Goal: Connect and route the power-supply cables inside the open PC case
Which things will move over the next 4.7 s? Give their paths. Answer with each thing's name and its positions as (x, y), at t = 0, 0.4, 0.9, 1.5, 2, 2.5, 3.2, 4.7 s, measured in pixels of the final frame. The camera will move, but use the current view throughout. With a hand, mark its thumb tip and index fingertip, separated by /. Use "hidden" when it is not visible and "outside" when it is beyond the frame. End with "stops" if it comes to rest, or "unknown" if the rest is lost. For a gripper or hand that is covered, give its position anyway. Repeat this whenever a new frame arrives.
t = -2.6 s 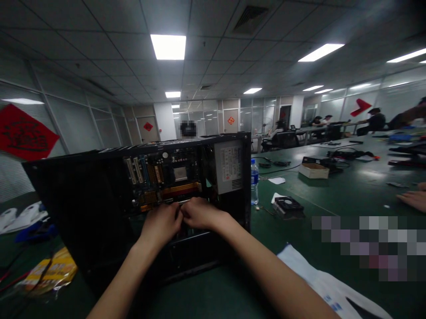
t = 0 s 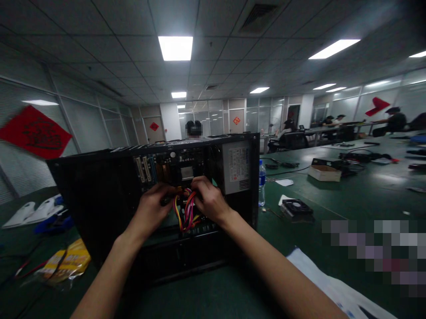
multicolored power-supply cable bundle: (186, 211) (186, 214) (183, 216) (180, 217) (180, 215) (185, 217) (187, 218) (188, 220)
left hand: (176, 198)/(179, 194) (179, 199)/(181, 195) (176, 199)/(181, 195) (177, 205)/(187, 200) (177, 203)/(182, 193) (179, 206)/(181, 211) (183, 209)/(183, 217) (186, 208)/(181, 215)
right hand: (193, 194)/(189, 192) (190, 198)/(185, 196) (188, 200)/(184, 200) (186, 202)/(186, 200) (190, 203)/(191, 202) (193, 205)/(194, 204) (196, 207)/(196, 206) (195, 208)/(194, 207)

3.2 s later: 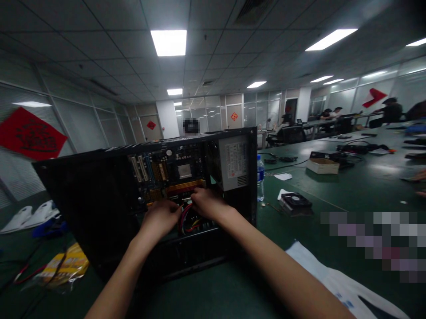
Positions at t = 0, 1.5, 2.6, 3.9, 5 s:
multicolored power-supply cable bundle: (186, 216) (187, 219) (185, 220) (194, 216) (188, 203)
left hand: (182, 208)/(182, 216) (184, 207)/(180, 214) (183, 209)/(184, 214) (191, 211)/(188, 215) (196, 215)/(192, 190)
right hand: (194, 205)/(194, 204) (194, 207)/(193, 206) (190, 208)/(188, 202) (197, 221)/(201, 216) (186, 197)/(175, 194)

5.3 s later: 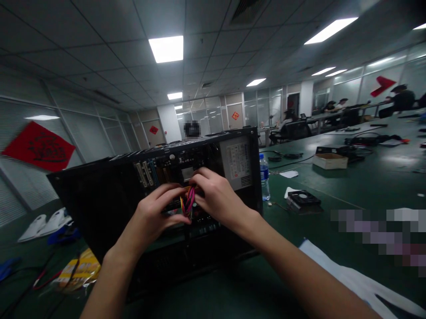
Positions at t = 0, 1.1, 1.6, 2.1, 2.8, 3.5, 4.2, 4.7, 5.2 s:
multicolored power-supply cable bundle: (189, 200) (211, 219) (200, 218) (199, 218) (193, 213) (195, 219) stops
left hand: (188, 219)/(186, 190) (177, 210)/(185, 208) (179, 202)/(180, 198) (190, 203)/(192, 194) (185, 201)/(186, 207) (190, 207)/(190, 215) (191, 210)/(190, 218) (189, 209)/(187, 219) (193, 207)/(191, 216)
right hand: (191, 191)/(187, 188) (207, 201)/(208, 197) (193, 199)/(183, 197) (201, 201)/(194, 199) (203, 205)/(205, 204) (203, 209)/(204, 208) stops

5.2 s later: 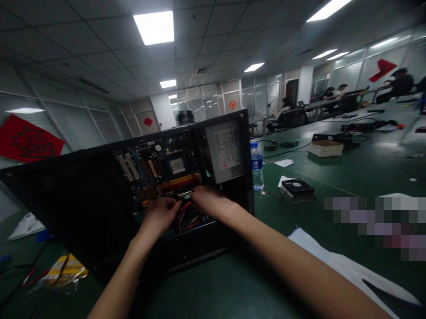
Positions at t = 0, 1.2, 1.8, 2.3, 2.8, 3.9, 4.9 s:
right hand: (193, 203)/(194, 202) (193, 204)/(193, 204) (193, 200)/(191, 201) (192, 199)/(186, 200) (187, 199)/(186, 198) (188, 199)/(188, 198) (188, 196)/(187, 196)

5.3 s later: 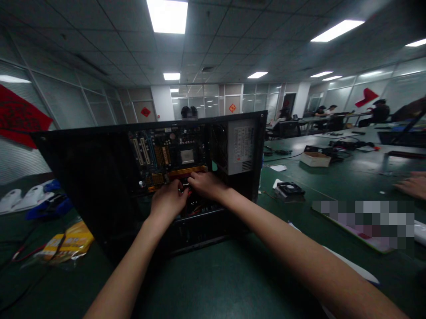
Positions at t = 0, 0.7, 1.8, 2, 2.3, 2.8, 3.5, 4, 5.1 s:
multicolored power-supply cable bundle: (189, 198) (195, 201) (180, 184) (179, 193) (185, 198) (185, 196) (187, 192) (188, 197) (189, 201)
left hand: (188, 189)/(182, 190) (193, 193)/(189, 199) (170, 183)/(173, 168) (176, 182)/(187, 163) (184, 179)/(187, 159) (179, 180)/(186, 172) (182, 181)/(188, 173) (186, 185)/(186, 188) (185, 192)/(185, 196)
right hand: (194, 184)/(192, 183) (200, 204)/(200, 201) (197, 154)/(201, 176) (183, 180)/(183, 183) (191, 181)/(183, 177) (193, 177)/(188, 176) (203, 174)/(192, 174) (196, 182)/(193, 182) (200, 190)/(197, 188)

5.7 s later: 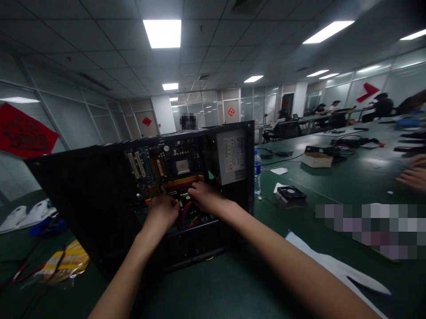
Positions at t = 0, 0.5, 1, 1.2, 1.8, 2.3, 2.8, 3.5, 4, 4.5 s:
left hand: (178, 203)/(179, 208) (178, 203)/(178, 208) (181, 205)/(181, 211) (181, 204)/(181, 210) (180, 203)/(180, 208) (180, 202)/(182, 205) (182, 202)/(181, 207) (182, 201)/(179, 203) (177, 195)/(175, 198) (185, 196)/(183, 202)

